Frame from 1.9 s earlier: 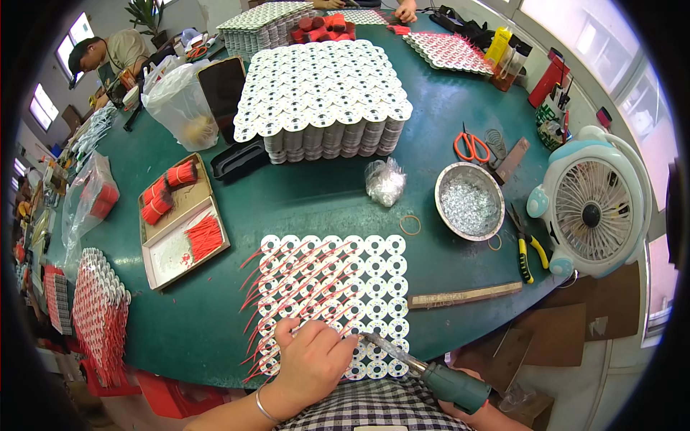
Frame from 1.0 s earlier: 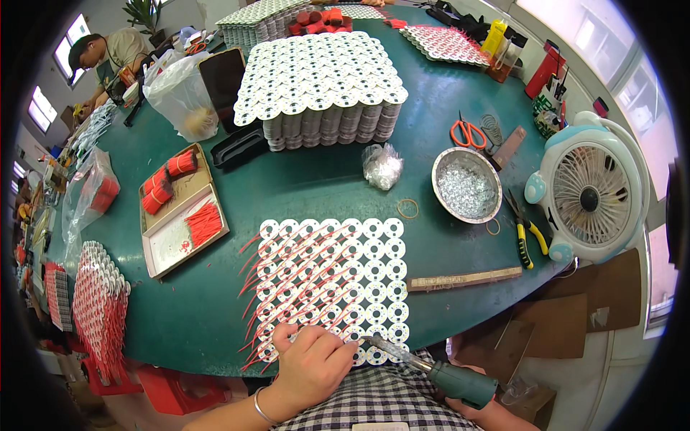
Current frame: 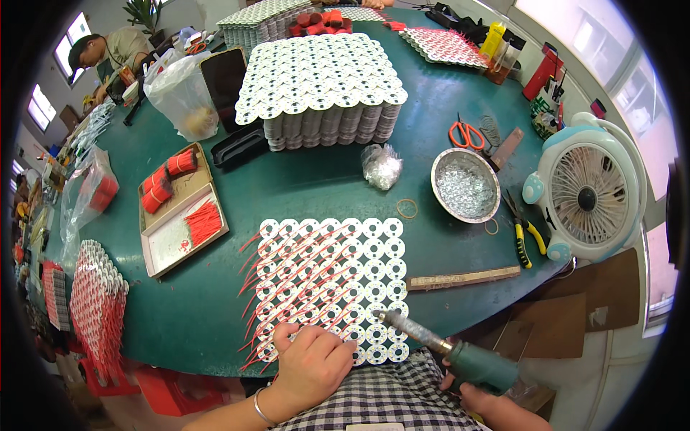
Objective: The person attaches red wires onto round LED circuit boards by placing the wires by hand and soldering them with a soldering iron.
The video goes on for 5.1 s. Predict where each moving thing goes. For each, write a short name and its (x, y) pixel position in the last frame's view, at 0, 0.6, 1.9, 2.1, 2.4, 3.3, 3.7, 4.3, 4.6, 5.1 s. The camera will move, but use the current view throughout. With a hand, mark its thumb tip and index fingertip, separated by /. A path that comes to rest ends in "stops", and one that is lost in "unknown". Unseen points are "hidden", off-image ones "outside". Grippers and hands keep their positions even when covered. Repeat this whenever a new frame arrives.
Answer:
green soldering gun: (464, 359) (443, 373) (425, 298) (415, 301) (445, 269) (421, 261) (425, 261) (441, 263) (422, 275) (413, 286)
small bunch of red wires: hidden hidden hidden hidden hidden hidden (198, 204) (287, 292) (375, 327) (379, 318)
left hand: (349, 354)/(351, 348) (347, 353)/(351, 348) (322, 380)/(324, 373) (314, 379)/(312, 372) (234, 315)/(231, 311) (202, 213)/(204, 210) (192, 211)/(195, 208) (280, 294)/(286, 284) (375, 324)/(389, 321) (380, 322)/(392, 321)
right hand: (460, 385)/(449, 359) (443, 396)/(441, 379) (431, 335)/(410, 299) (419, 339)/(397, 306) (455, 303)/(435, 277) (426, 301)/(420, 267) (431, 298)/(424, 264) (447, 301)/(425, 268) (432, 316)/(408, 275) (423, 325)/(404, 288)

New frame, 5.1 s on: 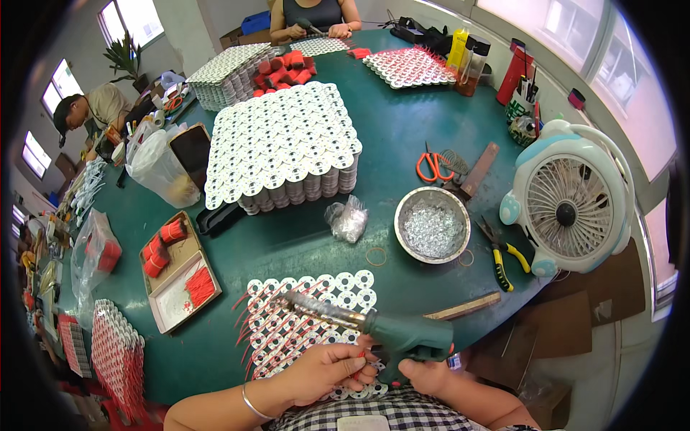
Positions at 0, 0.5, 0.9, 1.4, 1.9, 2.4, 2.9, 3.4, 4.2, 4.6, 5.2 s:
green soldering gun: (386, 329) (389, 329) (396, 314) (428, 295) (396, 322) (390, 323) (403, 326) (396, 327) (402, 310) (434, 302) (413, 317)
small bunch of red wires: (361, 357) (365, 355) (362, 347) (360, 344) (364, 349) (362, 357) (362, 349) (368, 356) (375, 365) (365, 339) (376, 339)
left hand: (361, 361)/(374, 358) (363, 357)/(378, 358) (364, 355)/(375, 343) (360, 353)/(373, 344) (368, 355)/(377, 353) (368, 354)/(377, 353) (358, 336)/(369, 330) (364, 344)/(374, 340) (377, 357)/(387, 348) (360, 326)/(369, 319) (371, 328)/(382, 318)
right hand: (395, 365)/(380, 329) (395, 362)/(381, 330) (405, 352)/(388, 309) (435, 334)/(406, 301) (401, 360)/(388, 320) (399, 360)/(390, 318) (377, 380)/(393, 342) (368, 385)/(386, 341) (407, 360)/(402, 316) (402, 361)/(417, 336) (377, 373)/(392, 336)

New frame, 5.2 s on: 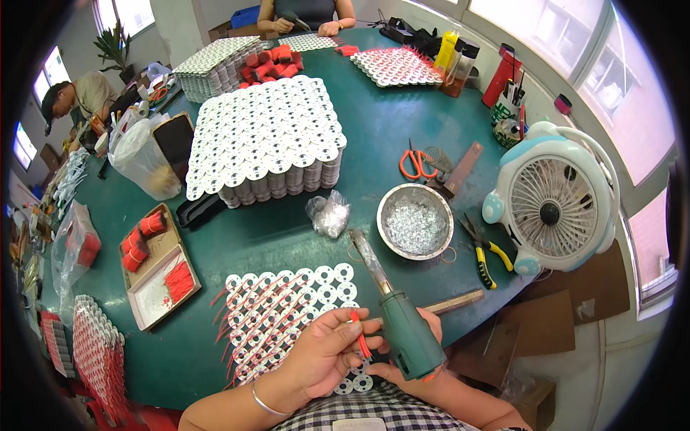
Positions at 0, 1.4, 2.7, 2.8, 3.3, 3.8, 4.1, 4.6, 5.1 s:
green soldering gun: (398, 314) (446, 254) (405, 303) (405, 303) (402, 308) (429, 314) (412, 317) (420, 313) (421, 315)
small bunch of red wires: (360, 336) (300, 281) (320, 282) (320, 283) (320, 282) (324, 283) (322, 283) (323, 286) (326, 291)
left hand: (355, 325)/(366, 315) (292, 284)/(300, 274) (314, 291)/(321, 287) (317, 291)/(322, 287) (317, 291)/(321, 289) (320, 292)/(323, 288) (323, 293)/(322, 293) (314, 292)/(317, 286) (321, 297)/(321, 289)
right hand: (362, 371)/(377, 333) (452, 298)/(446, 271) (414, 325)/(408, 309) (414, 326)/(409, 308) (412, 333)/(407, 315) (424, 346)/(425, 312) (410, 345)/(413, 319) (419, 335)/(420, 318) (421, 336)/(421, 326)

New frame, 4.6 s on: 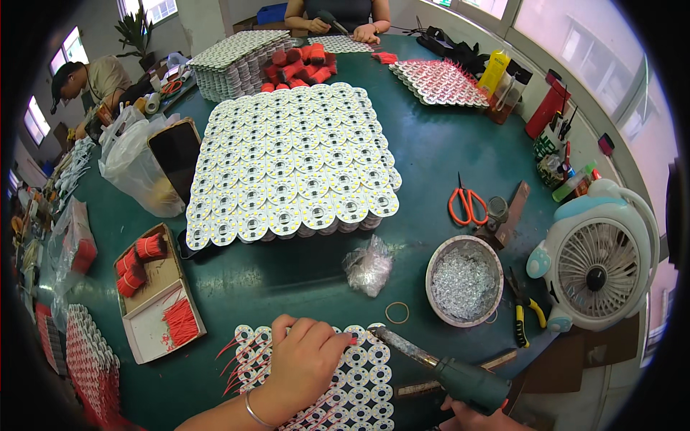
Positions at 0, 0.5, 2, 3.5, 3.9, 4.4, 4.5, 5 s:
green soldering gun: (453, 375) (453, 376) (459, 385) (443, 404) (438, 404) (464, 405) (465, 410) (446, 416)
small bunch of red wires: (351, 342) (355, 349) (354, 360) (355, 360) (358, 360) (358, 361) (356, 371) (354, 378)
left hand: (340, 346)/(345, 342) (348, 354)/(350, 346) (342, 367)/(350, 362) (348, 370)/(353, 366) (352, 370)/(357, 365) (348, 368)/(352, 365) (346, 376)/(352, 372) (344, 382)/(349, 381)
right hand: (449, 398)/(452, 379) (450, 398)/(451, 386) (447, 408)/(453, 387) (448, 422)/(447, 391) (430, 426)/(444, 403) (447, 429)/(459, 399) outside/(454, 406) outside/(441, 418)

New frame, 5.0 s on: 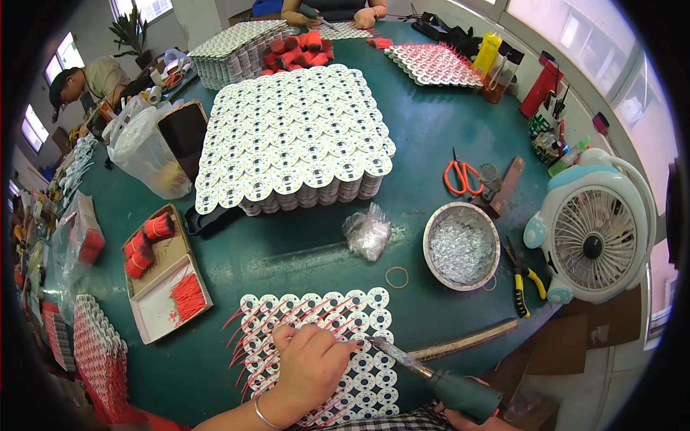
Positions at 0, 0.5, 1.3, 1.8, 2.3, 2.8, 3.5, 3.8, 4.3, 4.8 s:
green soldering gun: (447, 386) (440, 382) (464, 379) (449, 386) (442, 384) (466, 379) (448, 398) (442, 398) (437, 398) (442, 394)
small bunch of red wires: (355, 347) (349, 342) (352, 351) (359, 351) (356, 348) (356, 348) (355, 367) (354, 363) stops
left hand: (345, 351)/(350, 349) (341, 355)/(348, 348) (338, 363)/(347, 355) (350, 360)/(359, 354) (353, 358)/(357, 357) (351, 355)/(353, 353) (348, 371)/(352, 368) stops
right hand: (440, 407)/(443, 388) (434, 406)/(446, 381) (446, 405)/(454, 374) (444, 409)/(442, 393) (440, 407)/(442, 388) (446, 407)/(451, 382) (435, 417)/(438, 393) (432, 416)/(433, 394) (437, 416)/(436, 396) (440, 414)/(438, 397)

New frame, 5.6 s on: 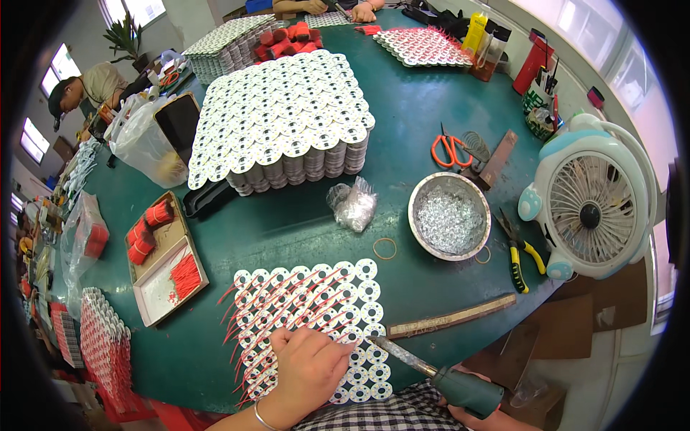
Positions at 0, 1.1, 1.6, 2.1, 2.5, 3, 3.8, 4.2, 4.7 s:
green soldering gun: (450, 383) (438, 383) (456, 380) (445, 388) (437, 390) (454, 345) (422, 333) (425, 334) (427, 339)
small bunch of red wires: hidden hidden hidden hidden hidden hidden hidden (193, 247) (187, 300)
left hand: (344, 355)/(349, 351) (345, 353)/(344, 351) (337, 356)/(339, 354) (341, 367)/(344, 362) (345, 364)/(346, 363) (340, 363)/(340, 358) (197, 260)/(195, 256) (194, 250)/(191, 248) (189, 301)/(190, 291)
right hand: (445, 403)/(444, 383) (434, 404)/(435, 377) (443, 403)/(450, 373) (441, 403)/(439, 390) (439, 407)/(435, 392) (439, 387)/(441, 350) (414, 372)/(404, 338) (420, 376)/(424, 333) (425, 377)/(418, 337)

